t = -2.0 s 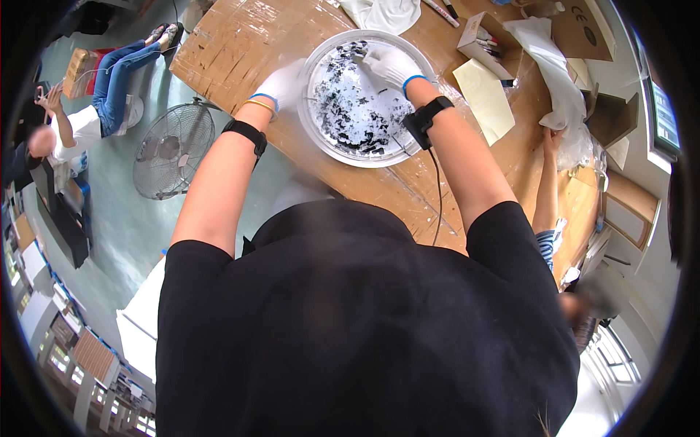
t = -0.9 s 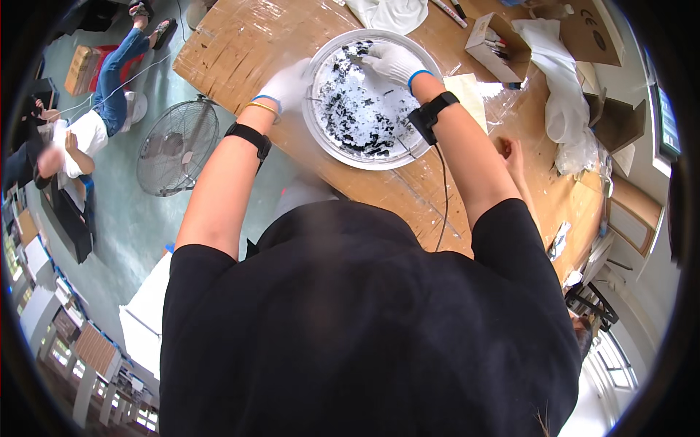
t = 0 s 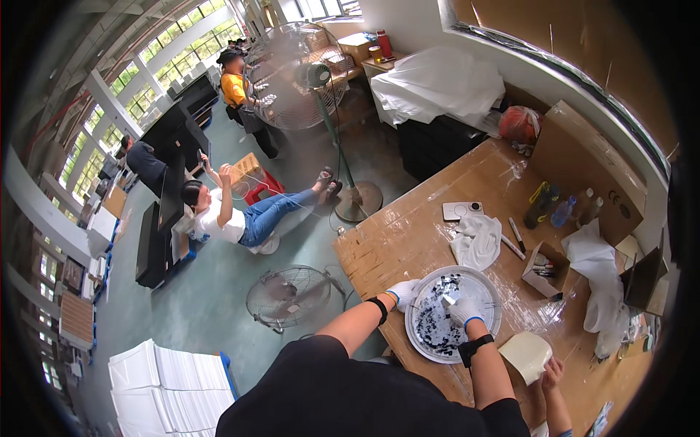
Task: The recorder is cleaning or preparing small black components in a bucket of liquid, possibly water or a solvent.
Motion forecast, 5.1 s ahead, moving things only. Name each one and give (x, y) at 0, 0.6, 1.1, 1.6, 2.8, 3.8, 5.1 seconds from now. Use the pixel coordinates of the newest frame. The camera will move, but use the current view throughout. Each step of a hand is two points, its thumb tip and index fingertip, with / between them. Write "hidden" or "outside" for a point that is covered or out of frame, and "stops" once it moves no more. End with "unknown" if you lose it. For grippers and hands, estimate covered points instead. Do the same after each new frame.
small metal scraper blade: (447, 303) (442, 297) (436, 297) (438, 290) (444, 288) (453, 286) (440, 296)
right hand: (450, 305)/(456, 309) (441, 297)/(445, 304) (439, 304)/(439, 309) (440, 299)/(440, 302) (447, 289)/(450, 295) (458, 290)/(460, 295) (446, 301)/(447, 307)

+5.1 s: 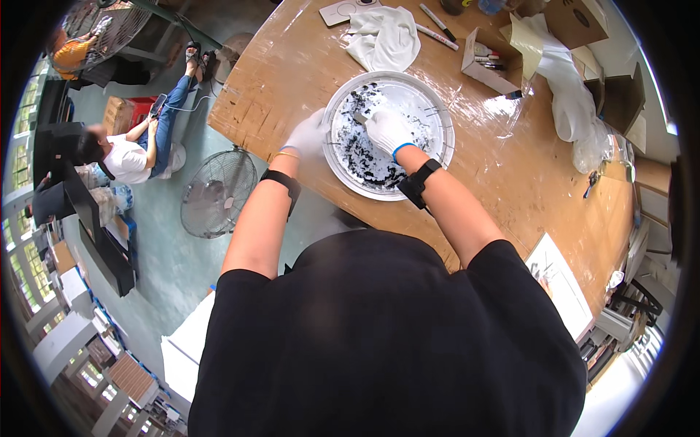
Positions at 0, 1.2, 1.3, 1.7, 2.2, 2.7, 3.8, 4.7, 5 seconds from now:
small metal scraper blade: (360, 118) (362, 124) (356, 125) (354, 125) hidden hidden (384, 135) (365, 128) (368, 129)
left hand: (333, 123)/(333, 110) (332, 123)/(334, 109) (331, 123)/(333, 111) (333, 125)/(333, 111) (323, 121)/(324, 108) (321, 117)/(324, 103) (327, 134)/(328, 125) (331, 146)/(328, 131) (328, 148)/(328, 132)
right hand: (371, 122)/(375, 127) (372, 127)/(374, 134) (367, 128)/(371, 134) (367, 127)/(371, 132) (363, 125)/(365, 125) (358, 132)/(360, 130) (392, 142)/(394, 146) (375, 132)/(378, 136) (377, 136)/(379, 140)

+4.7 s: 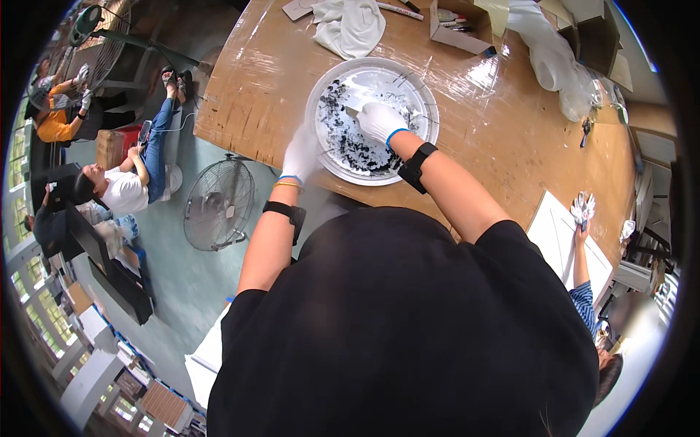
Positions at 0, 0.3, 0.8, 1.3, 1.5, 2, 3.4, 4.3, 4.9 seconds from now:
small metal scraper blade: (351, 111) (354, 112) (374, 113) (396, 124) (395, 125) (408, 135) (369, 127) (379, 130) (382, 140)
left hand: (320, 133)/(316, 120) (319, 136)/(316, 121) (330, 134)/(325, 125) (341, 156)/(325, 143) (340, 155)/(324, 141) (334, 147)/(332, 143) (334, 159)/(326, 144) stops
right hand: (362, 113)/(366, 117) (364, 117)/(368, 122) (383, 118)/(387, 120) (407, 128)/(409, 128) (406, 130)/(409, 130) (417, 140)/(420, 139) (382, 131)/(387, 137) (390, 134)/(394, 138) (393, 142)/(398, 148)

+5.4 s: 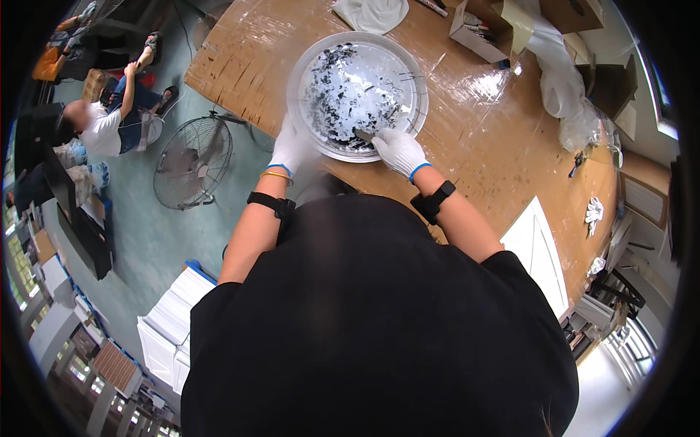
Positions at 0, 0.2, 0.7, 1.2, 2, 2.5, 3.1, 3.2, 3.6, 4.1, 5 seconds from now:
small metal scraper blade: (363, 134) (370, 134) (372, 136) (382, 143) (373, 147) (338, 134) (347, 137) (353, 136) (337, 138) (346, 135) (342, 134)
right hand: (376, 139)/(380, 142) (382, 138)/(387, 142) (386, 139)/(390, 142) (393, 148)/(397, 151) (385, 150)/(388, 152) (351, 138)/(356, 145) (360, 141)/(365, 147) (361, 140)/(365, 146) (346, 141)/(353, 146) stops

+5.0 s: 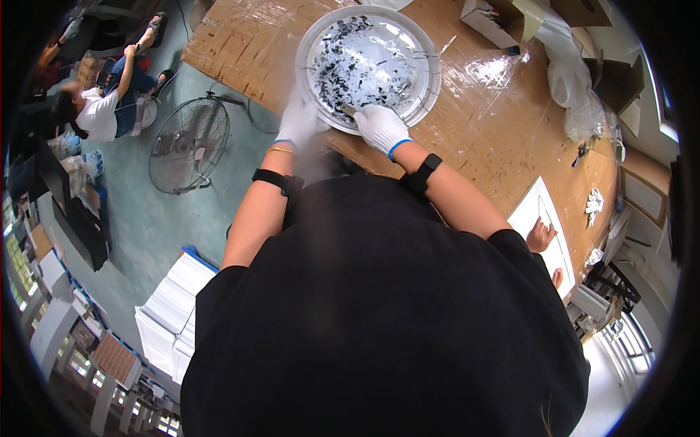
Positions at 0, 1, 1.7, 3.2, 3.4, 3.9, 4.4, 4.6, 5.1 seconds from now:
small metal scraper blade: (349, 110) (347, 112) (350, 115) (337, 102) (334, 90) (330, 94) (335, 74) (335, 71) (346, 69)
right hand: (359, 115)/(365, 123) (358, 114)/(363, 120) (358, 116)/(363, 122) (346, 105)/(352, 113) (342, 95)/(348, 103) (336, 99)/(341, 108) (341, 77)/(348, 84) (343, 75)/(349, 83) (351, 71)/(360, 80)

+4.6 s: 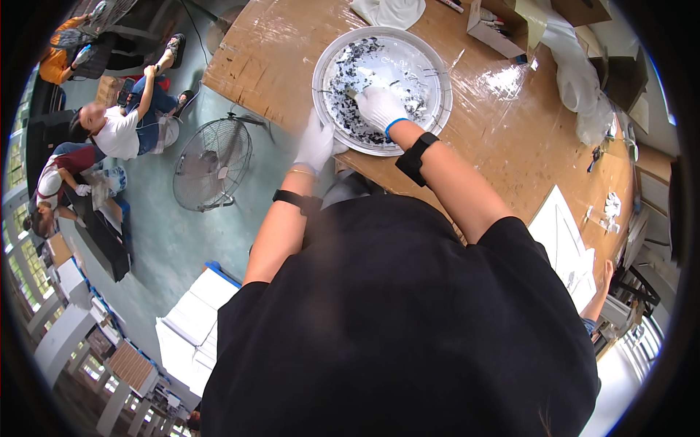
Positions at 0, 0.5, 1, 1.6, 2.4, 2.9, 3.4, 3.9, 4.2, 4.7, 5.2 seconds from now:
right hand: (360, 96)/(366, 103) (367, 92)/(376, 100) (355, 65)/(355, 63) (352, 94)/(354, 92) (358, 66)/(358, 64) (352, 93)/(354, 92) (350, 83)/(352, 82) (356, 96)/(357, 95) (358, 69)/(358, 68) (360, 107)/(360, 105) (355, 99)/(356, 98)

